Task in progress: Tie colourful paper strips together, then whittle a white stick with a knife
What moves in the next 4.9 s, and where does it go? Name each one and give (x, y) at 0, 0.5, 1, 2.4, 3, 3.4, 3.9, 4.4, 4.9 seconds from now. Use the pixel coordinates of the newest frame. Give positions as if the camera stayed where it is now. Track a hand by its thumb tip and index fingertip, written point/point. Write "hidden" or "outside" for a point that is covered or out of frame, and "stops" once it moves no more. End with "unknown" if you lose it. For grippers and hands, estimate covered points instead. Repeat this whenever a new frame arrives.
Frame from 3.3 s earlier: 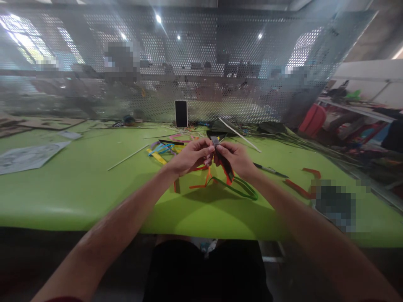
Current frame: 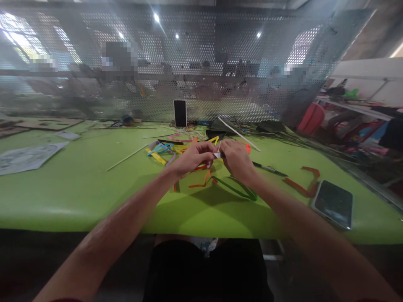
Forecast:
black and orange utility knife: (232, 153) (237, 149) (231, 152) (229, 152) (235, 147) (234, 149) (237, 145) (233, 148) (234, 147)
left hand: (217, 158)/(215, 156) (221, 162)/(216, 162) (218, 156)/(218, 153) (215, 160)/(213, 159) (221, 163)/(216, 163) (218, 159)/(215, 159) (220, 160)/(216, 161) (221, 154)/(217, 155) (217, 147)/(212, 148)
right hand: (221, 150)/(218, 153) (227, 147)/(221, 149) (225, 154)/(217, 153) (220, 152)/(216, 154) (224, 141)/(230, 149) (218, 144)/(221, 151) (222, 141)/(223, 148) (219, 147)/(221, 152) (219, 145)/(220, 150)

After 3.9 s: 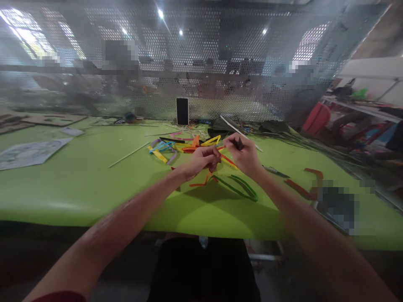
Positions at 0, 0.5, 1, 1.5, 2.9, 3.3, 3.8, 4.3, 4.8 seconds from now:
black and orange utility knife: (239, 145) (235, 148) (236, 146) (235, 147) (232, 153) stops
left hand: (222, 160)/(217, 161) (223, 154)/(219, 155) (218, 146)/(213, 147) (218, 146)/(214, 146) (215, 148)/(211, 153) (217, 152)/(213, 151) (223, 155)/(219, 154) (224, 156)/(220, 155) (221, 159)/(220, 157)
right hand: (224, 141)/(225, 148) (220, 146)/(222, 151) (221, 145)/(221, 150) (218, 148)/(220, 152) (221, 152)/(217, 154) (224, 147)/(219, 149) (223, 154)/(218, 156) (226, 151)/(219, 152) (225, 149)/(221, 152)

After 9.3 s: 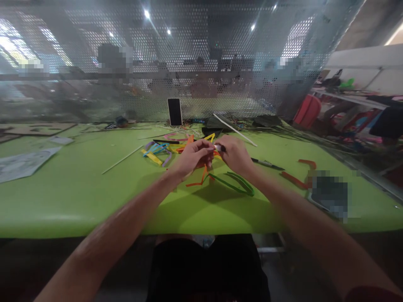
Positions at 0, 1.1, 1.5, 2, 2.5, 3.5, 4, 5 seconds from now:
left hand: (218, 149)/(213, 150) (219, 157)/(215, 155) (217, 156)/(215, 154) (220, 158)/(216, 158) (219, 150)/(213, 152) (217, 150)/(212, 151) (214, 149)/(210, 148) (213, 152)/(213, 150)
right hand: (220, 148)/(215, 152) (218, 150)/(216, 157) (217, 149)/(215, 156) (223, 146)/(219, 153) (223, 142)/(216, 144) (219, 142)/(219, 147) (218, 142)/(219, 147) (218, 151)/(214, 154)

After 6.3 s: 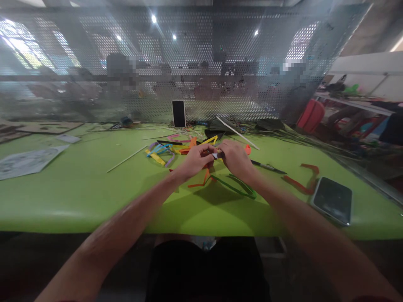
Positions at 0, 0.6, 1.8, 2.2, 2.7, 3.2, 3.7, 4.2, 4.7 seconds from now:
black and orange utility knife: (230, 153) (231, 152) (231, 153) (230, 147) (227, 151) (233, 145) (229, 149) (233, 144) (231, 147)
right hand: (223, 151)/(219, 156) (224, 150)/(220, 155) (222, 153)/(219, 156) (222, 148)/(216, 149) (217, 151)/(214, 154) (224, 144)/(223, 148) (218, 148)/(218, 152) (222, 144)/(221, 146) (221, 147)/(220, 150)

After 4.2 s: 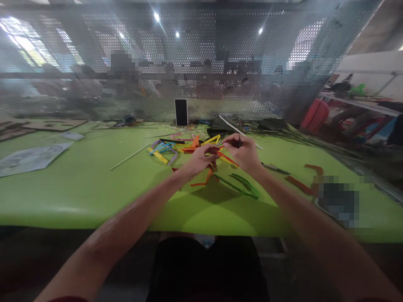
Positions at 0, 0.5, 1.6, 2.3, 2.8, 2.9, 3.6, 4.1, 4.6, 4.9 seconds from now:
black and orange utility knife: (237, 143) (234, 146) (235, 145) (233, 147) (231, 148) (230, 149) (229, 151) (227, 152) (238, 144) (234, 147)
left hand: (219, 157)/(220, 151) (220, 158)/(222, 153) (219, 157)/(223, 154) (219, 159)/(223, 155) (219, 152)/(218, 160) (217, 151)/(216, 160) (212, 154)/(215, 156) (216, 151)/(215, 155) (222, 155)/(224, 151) (223, 156)/(225, 152)
right hand: (225, 144)/(224, 145) (224, 146)/(223, 150) (226, 144)/(225, 148) (224, 146)/(223, 149) (223, 149)/(221, 153) (222, 150)/(221, 154) (219, 152)/(221, 157) (217, 153)/(225, 159) (222, 143)/(221, 145) (221, 145)/(218, 148)

